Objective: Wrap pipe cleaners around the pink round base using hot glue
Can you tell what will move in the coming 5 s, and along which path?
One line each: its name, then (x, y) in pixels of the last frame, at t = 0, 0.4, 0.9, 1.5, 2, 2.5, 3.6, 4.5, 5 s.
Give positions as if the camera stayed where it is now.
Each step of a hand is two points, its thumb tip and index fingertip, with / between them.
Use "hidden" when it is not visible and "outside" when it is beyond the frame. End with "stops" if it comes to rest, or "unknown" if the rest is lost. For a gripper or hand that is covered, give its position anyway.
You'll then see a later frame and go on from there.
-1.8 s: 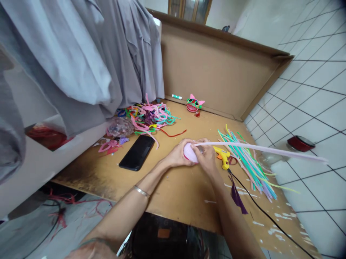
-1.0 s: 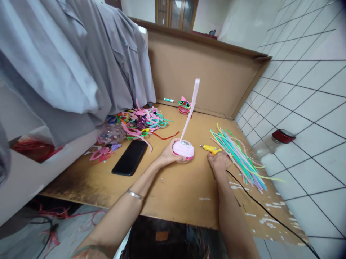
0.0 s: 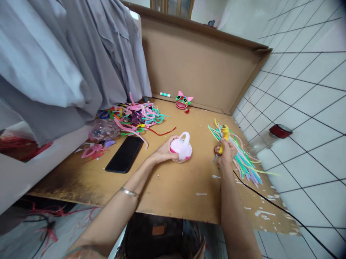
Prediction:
long pale pink pipe cleaner: (185, 137) (210, 117) (201, 139) (181, 141) (200, 135) (189, 137) (196, 145) (194, 143) (197, 138)
yellow hot glue gun: (224, 135) (239, 139) (201, 136) stops
right hand: (222, 139)/(223, 143) (242, 142)/(227, 137) (201, 143)/(206, 137) (203, 143)/(207, 137) stops

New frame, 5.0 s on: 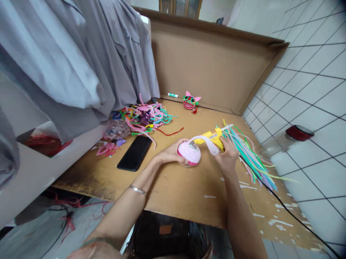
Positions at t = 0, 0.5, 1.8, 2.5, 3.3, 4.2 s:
long pale pink pipe cleaner: (205, 139) (208, 149) (248, 168) (251, 167) (248, 174) (248, 181)
yellow hot glue gun: (212, 137) (219, 142) (221, 148) stops
right hand: (213, 145)/(216, 138) (217, 146)/(222, 145) (198, 148)/(195, 150) (197, 150)/(195, 153) (195, 152)/(192, 155) (195, 153)/(193, 156)

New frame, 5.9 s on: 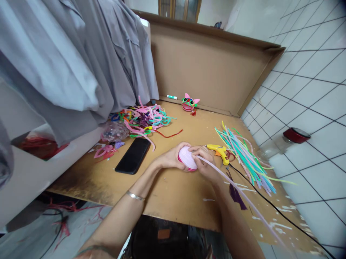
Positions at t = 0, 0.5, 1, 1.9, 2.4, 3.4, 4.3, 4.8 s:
long pale pink pipe cleaner: (240, 191) (239, 190) (246, 188) (247, 182) (243, 188) (248, 182) (248, 183) (248, 185)

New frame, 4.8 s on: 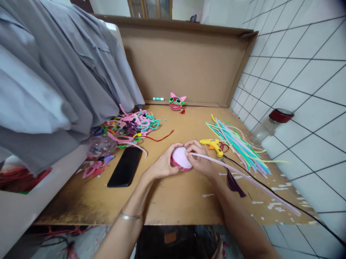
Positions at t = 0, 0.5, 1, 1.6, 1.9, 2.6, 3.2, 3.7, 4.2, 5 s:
long pale pink pipe cleaner: (241, 173) (240, 174) (240, 173) (239, 176) (239, 175) (239, 174) (235, 174) (221, 188) stops
left hand: (181, 168)/(183, 147) (187, 169)/(185, 149) (187, 169)/(182, 150) (188, 170)/(184, 147) (189, 169)/(185, 147) (188, 169)/(184, 150) (190, 174)/(186, 152) (189, 168)/(186, 153) stops

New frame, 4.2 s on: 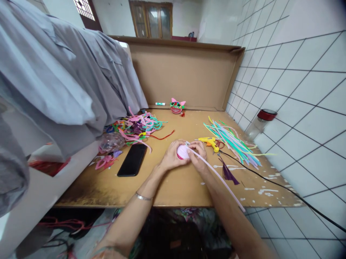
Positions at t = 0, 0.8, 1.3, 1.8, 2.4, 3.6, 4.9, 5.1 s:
long pale pink pipe cleaner: (216, 173) (215, 174) (217, 174) (213, 170) (219, 165) (221, 164) (223, 156) (224, 155)

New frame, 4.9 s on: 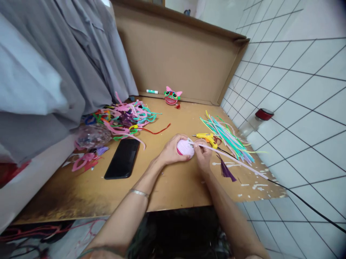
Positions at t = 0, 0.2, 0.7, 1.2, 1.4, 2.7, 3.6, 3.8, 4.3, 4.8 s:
long pale pink pipe cleaner: (228, 156) (229, 156) (233, 159) (232, 156) (232, 156) (226, 169) (228, 169) (226, 169) (230, 166) (200, 182)
right hand: (196, 145)/(194, 148) (196, 144)/(195, 147) (194, 145)/(193, 147) (195, 145)/(192, 147) (194, 145)/(192, 147) (193, 146)/(192, 149) (193, 147)/(191, 148) (193, 146)/(192, 149) (193, 146)/(191, 148) (191, 150)/(188, 149)

